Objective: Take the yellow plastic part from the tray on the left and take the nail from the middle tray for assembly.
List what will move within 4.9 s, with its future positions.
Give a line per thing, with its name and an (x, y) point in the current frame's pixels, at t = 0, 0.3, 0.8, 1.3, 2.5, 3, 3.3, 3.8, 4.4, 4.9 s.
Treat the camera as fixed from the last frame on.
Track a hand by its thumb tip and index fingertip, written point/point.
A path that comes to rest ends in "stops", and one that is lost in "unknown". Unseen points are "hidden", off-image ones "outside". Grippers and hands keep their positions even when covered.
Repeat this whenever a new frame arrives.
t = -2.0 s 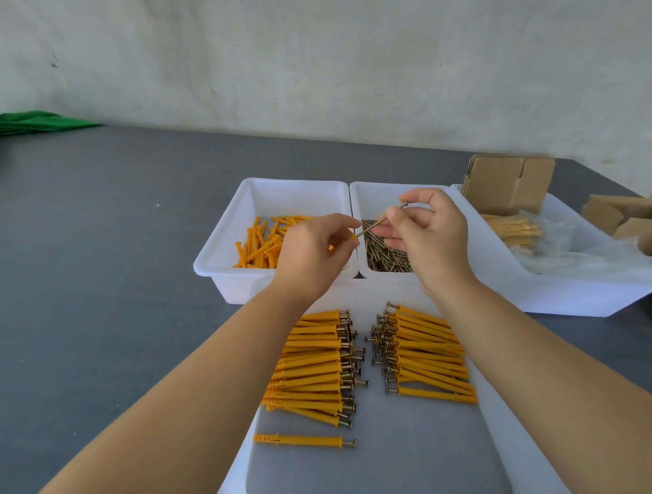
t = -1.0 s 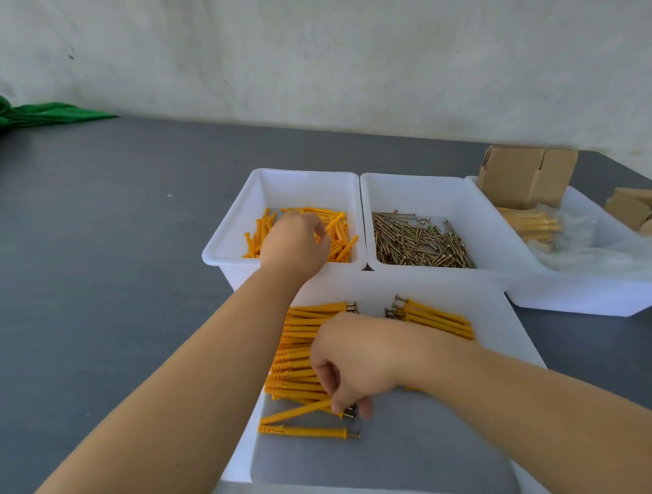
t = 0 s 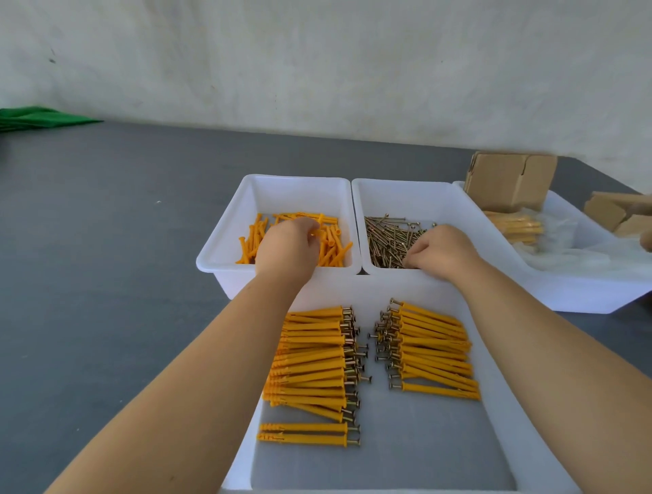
yellow plastic wall plug: (318, 226) (320, 204) (357, 232) (348, 238) (347, 251) (312, 369) (305, 412) (303, 417) stops
metal nail: hidden (418, 234) (397, 217) (368, 232) (368, 246) (358, 365) (350, 408) (352, 416) stops
left hand: (310, 230)/(315, 228) (317, 205)/(321, 203) (366, 230)/(368, 228) (358, 233)/(362, 221) (369, 247)/(368, 210) (321, 220)/(322, 214) (325, 246)/(311, 270) (315, 247)/(315, 260) (299, 227)/(304, 227) (328, 213)/(325, 201)
right hand: (406, 260)/(405, 261) (414, 240)/(417, 214) (401, 212)/(400, 173) (389, 229)/(368, 224) (368, 244)/(366, 245) (345, 366)/(348, 362) (326, 399)/(336, 383) (402, 259)/(411, 259) (392, 262)/(416, 277) (400, 249)/(400, 247)

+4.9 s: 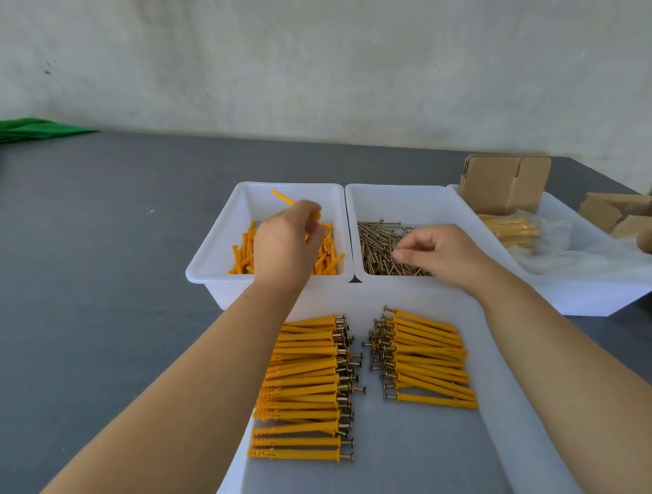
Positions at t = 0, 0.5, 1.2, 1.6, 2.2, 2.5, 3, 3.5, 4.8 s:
yellow plastic wall plug: (294, 204) (343, 231) (345, 247) (353, 248) (315, 318) (289, 419) (292, 428) stops
metal nail: (398, 256) (368, 233) (361, 245) (371, 242) (351, 312) (336, 414) hidden hidden hidden
left hand: (319, 220)/(315, 209) (347, 230)/(346, 225) (355, 246)/(350, 249) (343, 252)/(362, 241) (315, 219)/(323, 214) (312, 243)/(316, 242) (327, 254)/(306, 281) (342, 263)/(315, 288) (346, 234)/(340, 231)
right hand: (392, 255)/(393, 254) (377, 234)/(365, 225) (366, 245)/(359, 241) (363, 231)/(357, 191) (347, 310)/(345, 306) (316, 414)/(321, 404) (385, 230)/(389, 241) (393, 272)/(403, 282) (404, 210)/(393, 215)

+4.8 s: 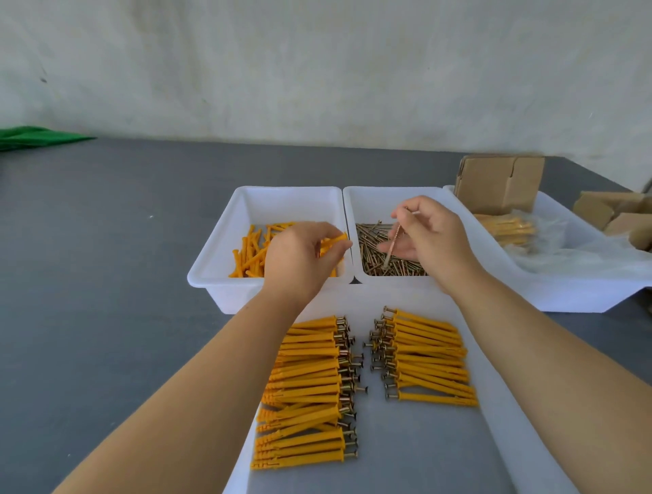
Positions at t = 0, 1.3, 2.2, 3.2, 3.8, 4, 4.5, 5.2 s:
yellow plastic wall plug: (331, 242) (339, 254) hidden hidden hidden hidden hidden hidden
metal nail: (392, 245) (354, 248) hidden hidden hidden hidden hidden hidden
metal nail: hidden hidden hidden hidden hidden (389, 253) (382, 242) (381, 222)
left hand: (346, 236)/(339, 233) (342, 255)/(353, 247) (328, 259)/(305, 288) (305, 247)/(320, 243) (318, 230)/(321, 205) (328, 249)/(332, 223) (348, 240)/(331, 269) (334, 237)/(350, 225)
right hand: (401, 211)/(391, 216) (356, 245)/(351, 241) (337, 261)/(352, 268) (385, 269)/(398, 288) (376, 273)/(386, 282) (383, 247)/(383, 255) (403, 217)/(390, 222) (415, 207)/(400, 207)

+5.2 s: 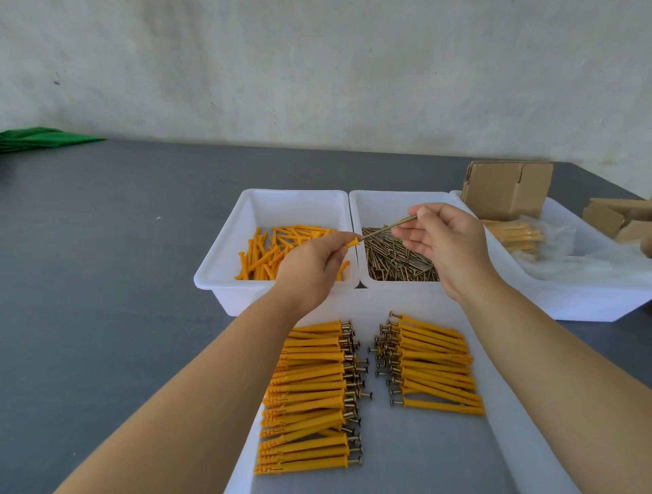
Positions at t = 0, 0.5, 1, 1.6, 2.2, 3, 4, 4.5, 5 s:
yellow plastic wall plug: (348, 244) (356, 248) (343, 267) (321, 304) hidden hidden hidden hidden hidden
metal nail: (388, 227) (377, 241) (360, 267) (360, 297) hidden hidden hidden hidden hidden
yellow plastic wall plug: hidden hidden hidden hidden hidden (317, 254) (342, 247) (338, 250) (345, 251)
left hand: (341, 242)/(357, 229) (350, 249)/(363, 246) (336, 249)/(348, 250) (279, 232)/(288, 237) (331, 265)/(315, 288) (322, 254)/(327, 242) (348, 245)/(350, 237) (345, 247)/(340, 236) (356, 249)/(351, 235)
right hand: (423, 213)/(408, 212) (389, 229)/(380, 228) (354, 263)/(348, 263) (345, 299)/(333, 295) (340, 272)/(357, 281) (395, 276)/(406, 294) (401, 228)/(398, 225) (410, 217)/(407, 216) (396, 227)/(391, 227)

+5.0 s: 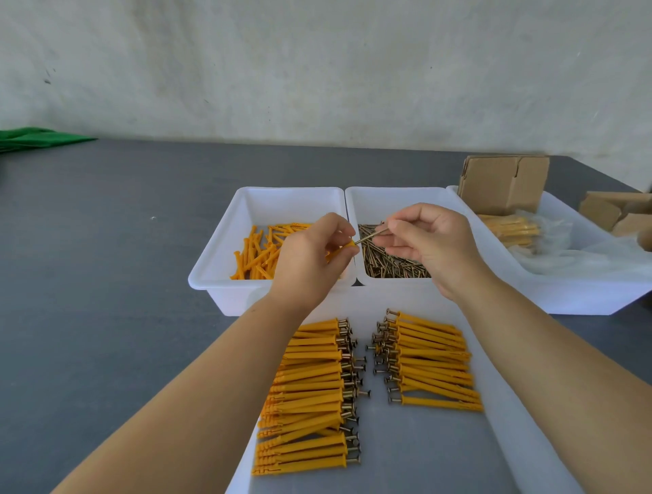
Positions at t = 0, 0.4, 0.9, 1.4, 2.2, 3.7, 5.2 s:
yellow plastic wall plug: (341, 249) (349, 262) (309, 345) hidden hidden hidden hidden
metal nail: (373, 235) (362, 256) (340, 321) hidden hidden hidden hidden
yellow plastic wall plug: hidden hidden hidden hidden hidden (303, 216) (324, 302)
metal nail: hidden hidden hidden hidden hidden (379, 245) (363, 305)
left hand: (352, 246)/(347, 233) (368, 256)/(359, 232) (307, 215)/(304, 230) (320, 254)/(312, 263) (341, 265)/(313, 287) (309, 209)/(311, 202) (289, 219)/(295, 210)
right hand: (392, 224)/(387, 223) (362, 256)/(358, 252) (336, 330)/(333, 319) (312, 363)/(319, 353) (390, 271)/(411, 283) (383, 247)/(384, 244) (354, 310)/(347, 304)

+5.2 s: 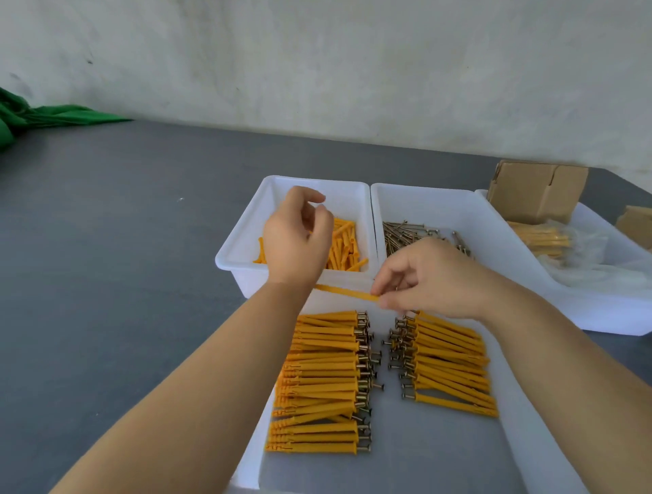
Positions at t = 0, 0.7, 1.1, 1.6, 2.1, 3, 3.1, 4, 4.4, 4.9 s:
yellow plastic wall plug: hidden hidden hidden (345, 246) (345, 231) (377, 241) (378, 242) (341, 295) (325, 299) hidden
metal nail: hidden hidden hidden (420, 267) (415, 243) (411, 223) (408, 225) (371, 276) (357, 292) hidden
left hand: (318, 208)/(325, 200) (346, 254)/(330, 277) (352, 255)/(331, 281) (347, 254)/(359, 244) (345, 234)/(357, 219) (381, 242)/(390, 214) (383, 242)/(390, 213) (305, 215)/(312, 211) (316, 221)/(323, 220) (349, 253)/(328, 280)
right hand: (376, 303)/(370, 296) (409, 242)/(412, 251) (408, 269)/(410, 276) (420, 266)/(415, 265) (438, 219)/(428, 213) (446, 203)/(438, 194) (434, 208)/(425, 199) (364, 272)/(360, 270) (350, 291)/(352, 289) (418, 242)/(414, 246)

